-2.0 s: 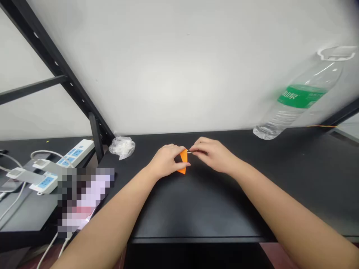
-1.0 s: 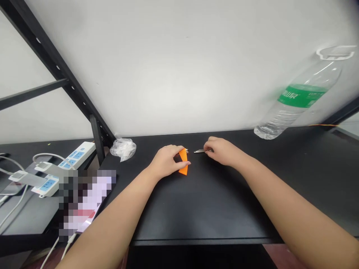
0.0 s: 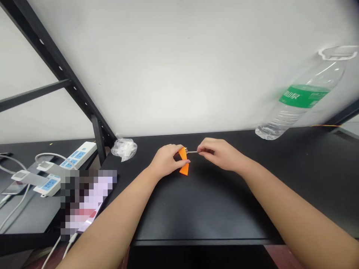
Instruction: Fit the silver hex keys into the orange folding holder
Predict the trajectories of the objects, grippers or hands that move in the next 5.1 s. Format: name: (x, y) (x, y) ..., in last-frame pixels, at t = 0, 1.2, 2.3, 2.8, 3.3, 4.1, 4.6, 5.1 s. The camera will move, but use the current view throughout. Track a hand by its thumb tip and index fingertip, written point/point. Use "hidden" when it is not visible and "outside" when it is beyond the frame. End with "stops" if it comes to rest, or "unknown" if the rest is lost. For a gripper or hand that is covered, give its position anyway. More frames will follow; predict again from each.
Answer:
silver hex key: hidden (203, 152) (204, 151) (193, 154) (193, 154) (189, 159) hidden hidden
right hand: (203, 153)/(200, 155) (208, 153)/(207, 155) (211, 152)/(210, 155) (201, 156)/(201, 158) (201, 156)/(200, 160) (195, 158)/(193, 161) (209, 150)/(206, 152) (210, 149)/(206, 150)

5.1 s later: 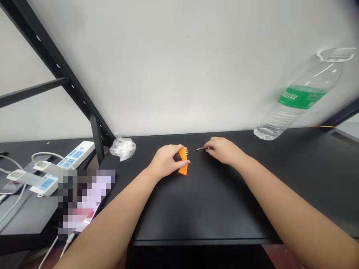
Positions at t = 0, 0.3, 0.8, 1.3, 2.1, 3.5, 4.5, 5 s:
orange hex key holder: (183, 154) (181, 152) (181, 149) (182, 152) (180, 151) (182, 153) (179, 150) (178, 149)
silver hex key: (202, 149) (203, 152) (192, 150) (191, 153) hidden hidden hidden hidden
thin silver hex key: hidden hidden hidden hidden (200, 151) (190, 155) (185, 154) hidden
left hand: (190, 162)/(186, 152) (188, 160)/(182, 148) (188, 157)/(182, 144) (189, 160)/(184, 148) (187, 159)/(183, 150) (189, 160)/(183, 153) (186, 156)/(182, 149) (184, 155)/(182, 147)
right hand: (209, 149)/(205, 150) (209, 151)/(208, 153) (202, 152)/(200, 154) (200, 152)/(195, 156) (201, 151)/(197, 152) (198, 157)/(195, 160) (192, 154)/(186, 157) (208, 146)/(204, 145)

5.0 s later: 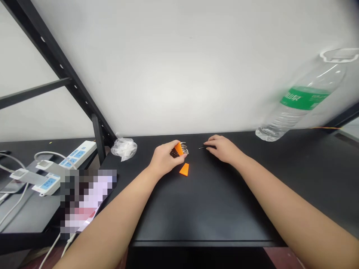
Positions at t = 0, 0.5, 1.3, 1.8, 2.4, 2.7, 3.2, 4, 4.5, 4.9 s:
orange hex key holder: (179, 149) (181, 150) (184, 153) (186, 154) (206, 147) (213, 143) stops
orange hex key holder: (185, 170) (185, 170) (185, 170) (185, 170) (185, 170) (185, 170) (183, 161) (180, 148) (179, 145) (179, 144)
thin silver hex key: (203, 148) (193, 156) (189, 157) hidden hidden hidden hidden hidden hidden hidden
large silver hex key: hidden hidden hidden hidden hidden hidden hidden (200, 152) (191, 148) (191, 148)
left hand: (186, 155)/(183, 147) (186, 158)/(183, 144) (188, 160)/(186, 151) (192, 162)/(192, 150) (180, 156)/(180, 143) (179, 156)/(180, 149) unknown
right hand: (210, 147)/(205, 146) (203, 161)/(201, 162) (192, 157)/(190, 158) (191, 158)/(186, 147) (212, 150)/(207, 149) (216, 145)/(212, 144) (191, 160)/(188, 161) (208, 159)/(205, 157) (201, 150)/(196, 152) (201, 150)/(197, 151)

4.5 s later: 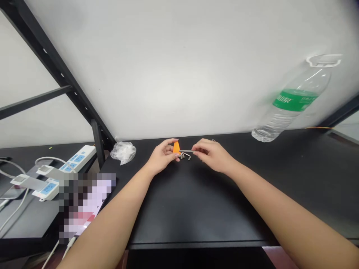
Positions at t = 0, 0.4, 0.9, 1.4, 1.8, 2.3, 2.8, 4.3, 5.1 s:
orange hex key holder: (176, 148) (176, 147) (183, 153) (182, 156) (176, 151) (174, 150) (176, 150) (164, 142) (172, 148)
large silver hex key: (188, 151) (188, 150) (186, 159) (184, 160) (177, 157) (175, 156) (177, 156) hidden hidden
large silver hex key: hidden hidden hidden hidden (186, 154) (195, 159) (187, 151) hidden hidden
silver hex key: hidden hidden hidden hidden hidden hidden hidden (178, 156) (193, 157)
left hand: (181, 155)/(178, 141) (181, 154)/(177, 141) (187, 161)/(186, 148) (184, 164)/(186, 150) (178, 158)/(179, 145) (175, 156)/(176, 143) (177, 158)/(179, 145) (169, 148)/(165, 135) (174, 154)/(174, 140)
right hand: (198, 152)/(193, 154) (198, 152)/(194, 154) (187, 159)/(188, 157) (184, 159)/(185, 157) (191, 157)/(191, 155) (204, 160)/(202, 158) (194, 153)/(192, 152) (181, 170)/(177, 167) (200, 161)/(199, 162)

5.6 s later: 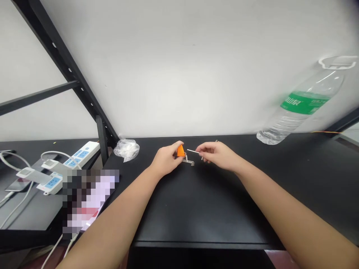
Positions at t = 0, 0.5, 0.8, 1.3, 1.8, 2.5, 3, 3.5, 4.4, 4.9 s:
silver hex key: (194, 152) (192, 152) (192, 153) (186, 152) (184, 152) hidden hidden hidden hidden hidden
silver hex key: hidden hidden hidden hidden hidden (198, 162) (192, 163) (194, 149) (188, 152) hidden
right hand: (201, 156)/(197, 154) (197, 152)/(195, 152) (196, 152)/(197, 152) (190, 151)/(186, 150) (189, 154)/(184, 150) (206, 166)/(205, 166) (201, 164)/(200, 166) (201, 157)/(200, 155) (189, 150)/(193, 154) (196, 161)/(195, 162)

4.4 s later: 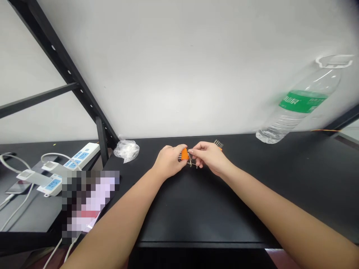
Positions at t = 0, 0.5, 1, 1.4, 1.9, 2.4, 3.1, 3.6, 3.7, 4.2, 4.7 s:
orange hex key holder: (185, 155) (181, 152) (181, 152) (183, 154) (187, 156) (182, 151) (177, 147) (178, 148) (179, 149) (182, 151) (185, 152)
silver hex key: (194, 165) (191, 164) (197, 153) (191, 152) (191, 152) (184, 149) hidden hidden hidden hidden hidden
thin silver hex key: hidden hidden hidden hidden hidden hidden (186, 163) (195, 163) (198, 162) (190, 150) (191, 147)
left hand: (184, 159)/(188, 149) (181, 157)/(184, 145) (183, 158)/(183, 146) (185, 159)/(185, 146) (187, 162)/(190, 150) (185, 157)/(183, 145) (179, 153)/(179, 142) (180, 154)/(180, 142) (181, 155)/(182, 143) (183, 157)/(187, 144) (184, 155)/(189, 145)
right hand: (189, 151)/(193, 154) (197, 161)/(195, 162) (206, 162)/(205, 160) (200, 159)/(197, 157) (193, 149)/(197, 153) (188, 157)/(182, 147) (194, 162)/(191, 166) (204, 165)/(203, 167) (207, 167)/(206, 166) (196, 156)/(194, 155) (194, 144)/(197, 147)

